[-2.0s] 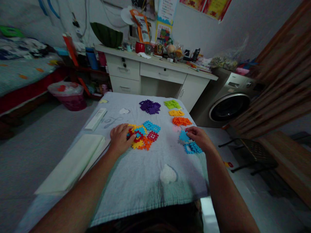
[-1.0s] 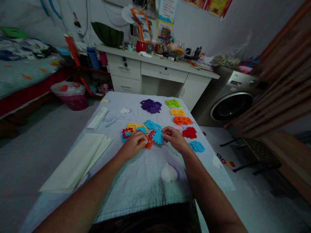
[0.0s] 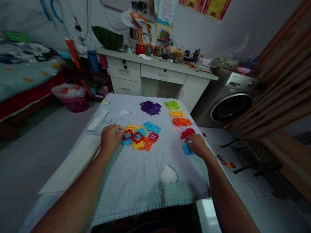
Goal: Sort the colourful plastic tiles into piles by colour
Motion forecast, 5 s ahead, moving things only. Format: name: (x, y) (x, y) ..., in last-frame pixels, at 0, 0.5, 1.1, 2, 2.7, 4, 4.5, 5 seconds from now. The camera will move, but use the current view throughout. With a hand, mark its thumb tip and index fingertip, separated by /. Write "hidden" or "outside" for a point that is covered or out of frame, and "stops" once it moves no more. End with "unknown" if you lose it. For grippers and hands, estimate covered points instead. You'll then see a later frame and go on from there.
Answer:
blue lattice plastic tile: (156, 129) (156, 129) (164, 126) (199, 147) (199, 148) hidden hidden hidden
blue lattice plastic tile: (149, 126) (149, 126) (149, 126) (149, 126) (149, 126) (179, 140) (187, 150) (188, 149)
left hand: (124, 130)/(124, 131) (122, 127)/(121, 134) (121, 128)/(122, 130) (120, 127)/(121, 133) (122, 130)/(123, 131) (122, 128)/(122, 133) (119, 126)/(120, 132) (117, 128)/(119, 129)
right hand: (189, 143)/(185, 142) (159, 131)/(158, 125) (166, 127)/(165, 122) (199, 143)/(196, 143) (167, 136)/(166, 134) (182, 137)/(179, 133) (189, 146)/(185, 145) (170, 143)/(168, 138)

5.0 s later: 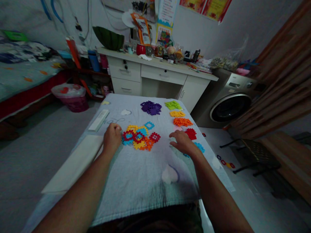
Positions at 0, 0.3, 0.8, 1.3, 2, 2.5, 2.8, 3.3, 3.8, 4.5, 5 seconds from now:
blue square frame tile: (149, 126) (149, 126) (153, 120) (179, 139) (188, 149) (188, 149) (188, 149) hidden hidden hidden hidden
red window plastic tile: (155, 137) (155, 137) (155, 137) (155, 137) (155, 137) (154, 138) (155, 137) (179, 130) (182, 134) stops
left hand: (118, 128)/(120, 129) (121, 129)/(122, 129) (122, 130)/(124, 131) (122, 129)/(124, 129) (120, 128)/(121, 130) (121, 128)/(121, 133) (123, 127)/(120, 136) (119, 127)/(119, 128) (119, 126)/(120, 128) (121, 127)/(119, 131) (121, 130)/(124, 128)
right hand: (171, 143)/(169, 138) (152, 131)/(151, 125) (154, 125)/(153, 124) (181, 134)/(179, 134) (191, 143)/(188, 142) (161, 144)/(152, 135) (160, 142)/(154, 138) (183, 129)/(182, 125) (186, 130)/(185, 129) (148, 138)/(144, 132) (147, 134)/(143, 129)

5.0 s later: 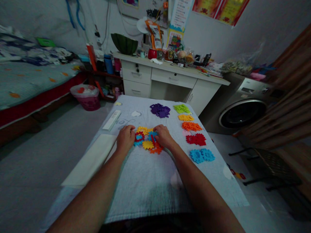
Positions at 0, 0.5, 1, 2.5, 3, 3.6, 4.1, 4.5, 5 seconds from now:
solid blue plastic tile: (153, 135) (168, 131) (207, 152) (207, 153) hidden hidden hidden hidden hidden
orange plastic tile: (159, 148) (159, 148) (159, 148) (165, 144) (193, 125) (197, 126) stops
red square frame tile: (139, 137) (141, 136) (143, 137) (144, 137) (146, 135) stops
left hand: (132, 131)/(135, 129) (137, 131)/(138, 132) (140, 133)/(140, 133) (141, 135)/(141, 134) (141, 135)/(141, 134) (141, 135)/(141, 135) (140, 135)/(141, 135) (141, 136)/(141, 135) (144, 137)/(144, 132)
right hand: (156, 136)/(153, 132) (172, 131)/(170, 127) (208, 148)/(206, 146) (168, 144)/(164, 145) (195, 123)/(196, 122) (201, 126)/(201, 124) (201, 127)/(199, 125) (183, 124)/(181, 123) (156, 136)/(153, 128)

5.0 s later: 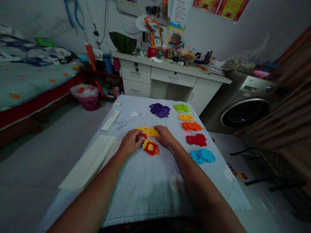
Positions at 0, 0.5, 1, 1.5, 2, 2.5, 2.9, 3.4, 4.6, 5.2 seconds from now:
yellow plastic tile: (154, 132) (177, 118) (184, 116) (186, 116) (186, 116) hidden hidden hidden hidden hidden
yellow plastic tile: hidden (152, 132) (152, 132) (152, 132) (152, 131) (168, 124) (183, 116) (180, 115) hidden hidden
yellow openwork plastic tile: hidden (146, 129) (146, 129) (146, 129) (146, 129) (146, 129) (146, 129) (146, 129) (173, 117) (187, 116)
right hand: (156, 137)/(152, 128) (177, 122)/(176, 118) (188, 117)/(187, 115) (171, 120)/(169, 117) (155, 136)/(151, 128) (170, 127)/(167, 121) (186, 118)/(185, 113) (179, 117)/(178, 112) (174, 123)/(174, 120) (193, 118)/(190, 116)

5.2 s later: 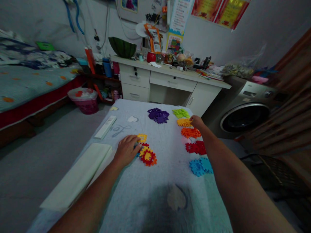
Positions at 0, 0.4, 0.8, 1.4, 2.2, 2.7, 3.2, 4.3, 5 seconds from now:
yellow square frame tile: (142, 138) (142, 138) (142, 138) (142, 138) (153, 137) (177, 121) (178, 122) (180, 123) (180, 123)
red square frame tile: (148, 157) (148, 157) (148, 157) (148, 157) (148, 157) (148, 157) (148, 157) (151, 149) (162, 142)
orange window plastic tile: (153, 160) (153, 160) (153, 160) (153, 160) (153, 160) (153, 160) (153, 160) (154, 154) (154, 155)
left hand: (141, 144)/(141, 141) (141, 144)/(141, 140) (139, 143)/(140, 137) (135, 144)/(138, 136) (137, 143)/(139, 138) (138, 144)/(139, 138) (138, 143)/(139, 140) (145, 158)/(143, 143) (144, 155)/(145, 145)
right hand: (193, 124)/(190, 121) (191, 122)/(189, 121) (159, 133)/(157, 130) (145, 139)/(142, 135) (156, 140)/(153, 132) (181, 124)/(177, 119) (181, 124)/(177, 121) (153, 157)/(150, 147) (162, 143)/(164, 137)

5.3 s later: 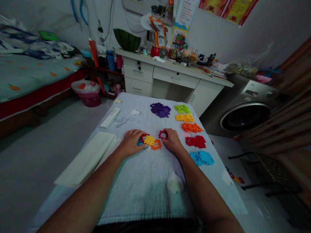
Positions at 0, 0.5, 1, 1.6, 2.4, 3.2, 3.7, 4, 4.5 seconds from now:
red square frame tile: (163, 135) (197, 136) (196, 139) (199, 141) hidden hidden hidden hidden hidden
solid yellow plastic tile: (150, 140) (150, 140) (150, 140) (150, 141) (181, 117) (180, 117) (182, 118) stops
orange window plastic tile: (156, 145) (156, 145) (156, 145) (156, 145) (156, 145) (156, 145) (158, 145) (158, 142) (162, 140)
right hand: (164, 139)/(163, 131) (199, 140)/(193, 135) (194, 141)/(190, 133) (152, 147)/(152, 139) (186, 119)/(184, 114) (179, 119)/(177, 115) (158, 150)/(155, 140) (161, 141)/(160, 144) (161, 145)/(161, 135)

